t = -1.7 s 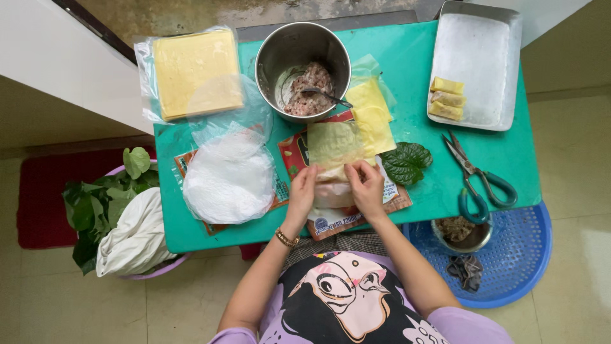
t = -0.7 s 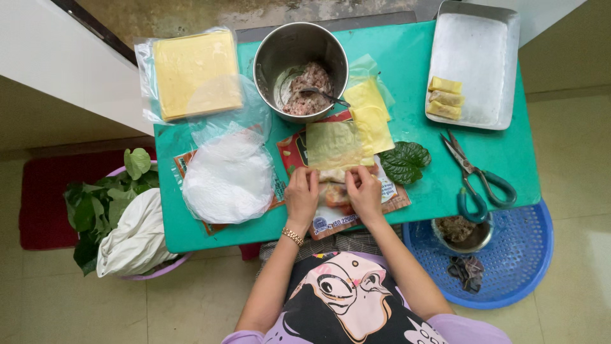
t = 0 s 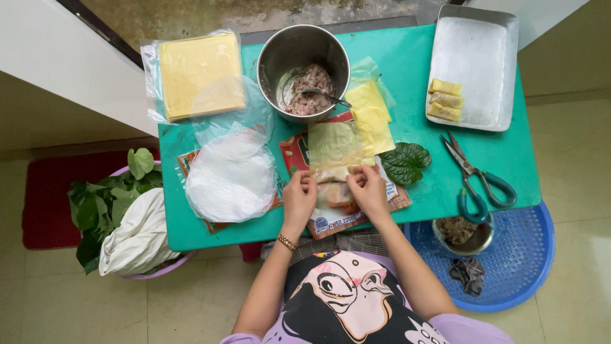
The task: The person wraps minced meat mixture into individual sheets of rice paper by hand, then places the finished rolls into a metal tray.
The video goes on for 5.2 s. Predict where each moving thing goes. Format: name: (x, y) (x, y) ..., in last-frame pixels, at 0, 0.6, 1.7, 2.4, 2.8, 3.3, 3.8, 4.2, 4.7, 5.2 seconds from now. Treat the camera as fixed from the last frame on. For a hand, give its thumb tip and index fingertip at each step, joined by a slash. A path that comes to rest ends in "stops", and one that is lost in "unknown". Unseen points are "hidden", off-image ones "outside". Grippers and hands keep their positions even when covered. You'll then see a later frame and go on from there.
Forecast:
left hand: (312, 177)/(310, 175) (317, 186)/(311, 182) (320, 185)/(322, 173) (321, 190)/(343, 175) (321, 190)/(345, 171) (322, 188)/(346, 170) (326, 189)/(347, 170) (328, 187)/(350, 167) (327, 188)/(345, 168) (329, 193)/(341, 167)
right hand: (349, 175)/(353, 173) (349, 183)/(353, 178) (351, 179)/(355, 170) (351, 172)/(353, 165) (346, 165)/(351, 169) (351, 176)/(356, 170) (351, 181)/(352, 170) (352, 186)/(351, 175) (356, 196)/(351, 184) (358, 180)/(355, 170)

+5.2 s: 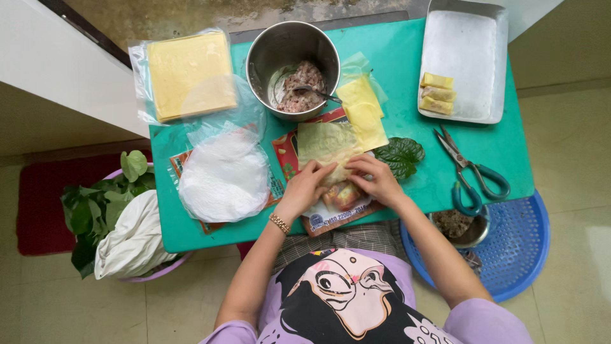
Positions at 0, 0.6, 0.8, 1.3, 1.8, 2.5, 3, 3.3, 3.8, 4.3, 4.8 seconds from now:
left hand: (325, 190)/(336, 164) (326, 185)/(345, 165) (325, 183)/(347, 165) (323, 186)/(339, 165) (333, 186)/(330, 170) (320, 188)/(322, 168) (323, 186)/(324, 173) (319, 186)/(322, 176) (323, 188)/(322, 183) stops
right hand: (353, 176)/(351, 167) (348, 171)/(346, 162) (348, 172)/(347, 163) (352, 171)/(346, 159) (344, 181)/(336, 166) (348, 176)/(339, 162) (347, 178)/(339, 165) (343, 181)/(340, 172) (348, 183)/(346, 175) (355, 187)/(347, 175) (350, 185)/(349, 180)

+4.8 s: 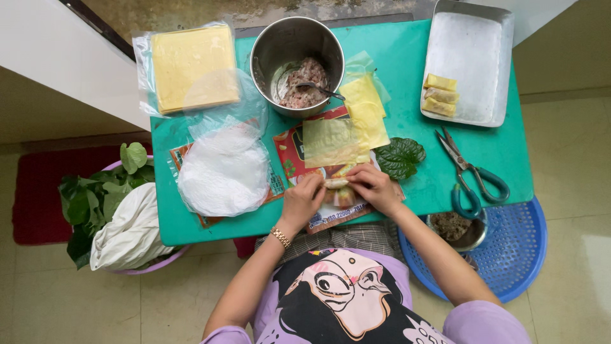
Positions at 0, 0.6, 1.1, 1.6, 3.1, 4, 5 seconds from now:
left hand: (324, 187)/(320, 181) (326, 192)/(324, 182) (326, 194)/(328, 179) (325, 191)/(326, 177) (321, 191)/(325, 185) (325, 196)/(345, 181) (328, 195)/(346, 182)
right hand: (351, 185)/(350, 180) (350, 190)/(351, 185) (356, 188)/(347, 177) (350, 184)/(346, 173) (350, 179)/(353, 171) (350, 198)/(349, 190) (350, 181)/(345, 165)

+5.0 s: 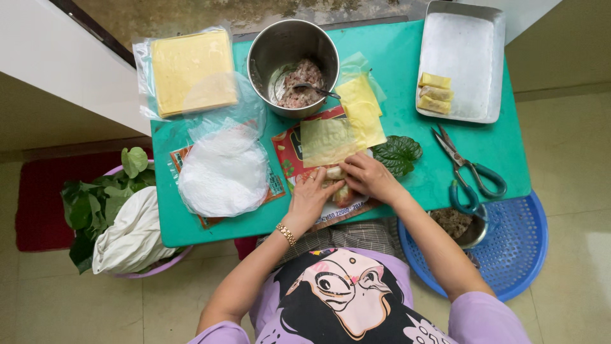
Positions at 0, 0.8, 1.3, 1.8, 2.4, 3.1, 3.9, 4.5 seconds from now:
rice paper roll with minced meat: (335, 173) (334, 177) (332, 179) (331, 180) (330, 185) (330, 189) (335, 183) (335, 185)
left hand: (325, 193)/(343, 180) (325, 196)/(340, 183) (327, 182)/(322, 168) (322, 182)/(319, 176) (327, 189)/(324, 178) (326, 195)/(322, 182) (333, 196)/(335, 177) (331, 193)/(334, 181)
right hand: (347, 179)/(342, 164) (345, 180)/(346, 177) (347, 187)/(345, 183) (340, 180)/(346, 178) (338, 191)/(339, 180) (339, 192)/(337, 181) (346, 188)/(340, 178) (344, 192)/(338, 178)

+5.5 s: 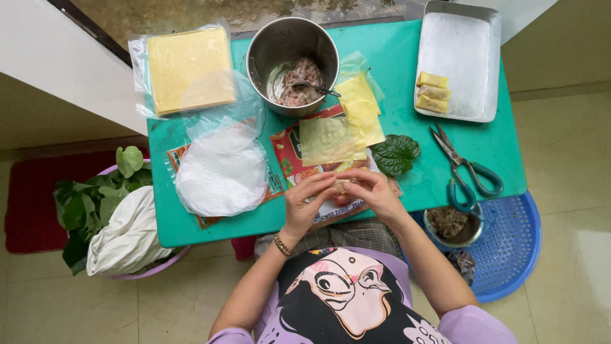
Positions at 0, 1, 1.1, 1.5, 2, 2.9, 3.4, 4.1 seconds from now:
rice paper roll with minced meat: (336, 187) (354, 177) (372, 173) (398, 163) (401, 168) (401, 172) (399, 173) (384, 143)
left hand: (333, 192)/(334, 177) (337, 181)/(336, 162) (335, 162)/(336, 150) (355, 116)/(353, 100) (370, 83)/(368, 73) (370, 117)/(355, 107) (370, 115)/(360, 107) (358, 115)/(352, 118)
right hand: (345, 187)/(338, 177) (364, 179)/(357, 165) (378, 176)/(370, 163) (403, 167)/(396, 157) (407, 171)/(399, 160) (406, 174)/(399, 164) (405, 176)/(398, 165) (390, 141)/(380, 128)

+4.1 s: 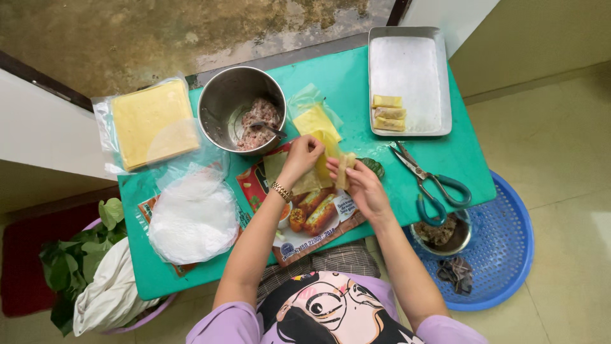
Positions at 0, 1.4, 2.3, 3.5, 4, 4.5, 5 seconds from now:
rice paper roll with minced meat: (345, 171) (350, 160) (347, 170) (324, 194) (307, 211) (302, 210) (302, 210)
narrow yellow wrapper strip: (327, 153) (326, 155) (323, 164) (299, 228) stops
left hand: (321, 145)/(317, 148) (333, 169)/(326, 160) (323, 158)/(318, 158) (291, 249)/(282, 246) (295, 251)/(286, 250) (295, 245)/(284, 241) (302, 240)/(290, 237)
right hand: (349, 169)/(339, 157) (359, 158)/(350, 153) (352, 166)/(345, 159) (330, 202)/(328, 192) (307, 217)/(310, 208) stops

